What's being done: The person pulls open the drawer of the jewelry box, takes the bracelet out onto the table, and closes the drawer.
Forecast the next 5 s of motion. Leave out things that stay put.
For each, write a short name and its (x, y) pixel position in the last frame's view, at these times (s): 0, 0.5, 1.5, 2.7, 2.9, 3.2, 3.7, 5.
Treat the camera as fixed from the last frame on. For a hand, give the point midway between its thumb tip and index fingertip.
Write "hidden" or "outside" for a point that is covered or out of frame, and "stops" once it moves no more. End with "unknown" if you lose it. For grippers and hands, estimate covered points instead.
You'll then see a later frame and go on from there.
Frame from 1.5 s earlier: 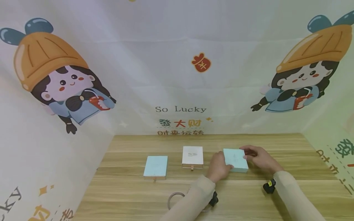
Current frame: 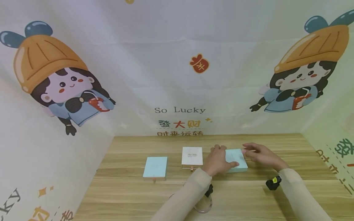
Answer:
right hand: (234, 145) (237, 145) (236, 156) (237, 157) (237, 157) (237, 157) (238, 157) (242, 156)

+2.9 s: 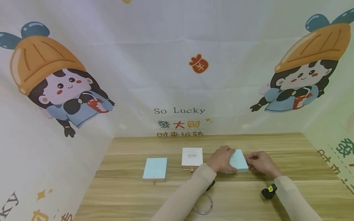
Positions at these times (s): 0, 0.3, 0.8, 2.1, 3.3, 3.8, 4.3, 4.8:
right hand: (238, 157) (238, 157) (239, 157) (243, 157) (246, 157) (249, 157) (250, 157) (252, 157)

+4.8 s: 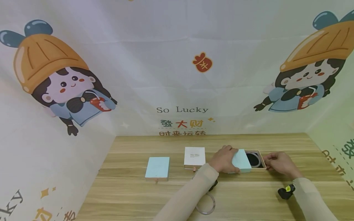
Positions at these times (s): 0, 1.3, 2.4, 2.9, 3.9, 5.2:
right hand: (255, 157) (257, 156) (257, 153) (253, 151) (240, 155) (239, 155)

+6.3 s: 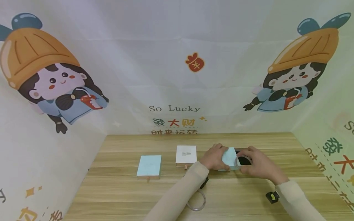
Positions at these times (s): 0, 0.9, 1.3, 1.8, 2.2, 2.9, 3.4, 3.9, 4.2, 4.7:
translucent pale purple bangle bracelet: (243, 163) (233, 188) (233, 193) stops
right hand: (230, 159) (221, 185) (220, 188) (219, 186) (222, 179) (229, 155) (240, 143) (247, 144) (246, 150) (246, 154)

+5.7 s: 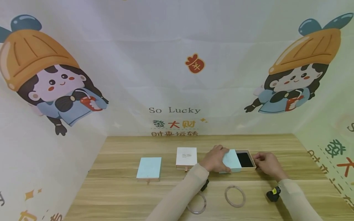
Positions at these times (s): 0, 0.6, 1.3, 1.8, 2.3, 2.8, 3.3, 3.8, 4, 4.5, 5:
left hand: (222, 156) (222, 156) (222, 156) (222, 156) (222, 156) (222, 155) (216, 151) (214, 158) (214, 158) (214, 158) (210, 153)
right hand: (245, 157) (243, 157) (239, 157) (234, 157) (230, 157) (230, 155) (229, 148) (224, 150) (224, 151) (226, 152) (229, 153)

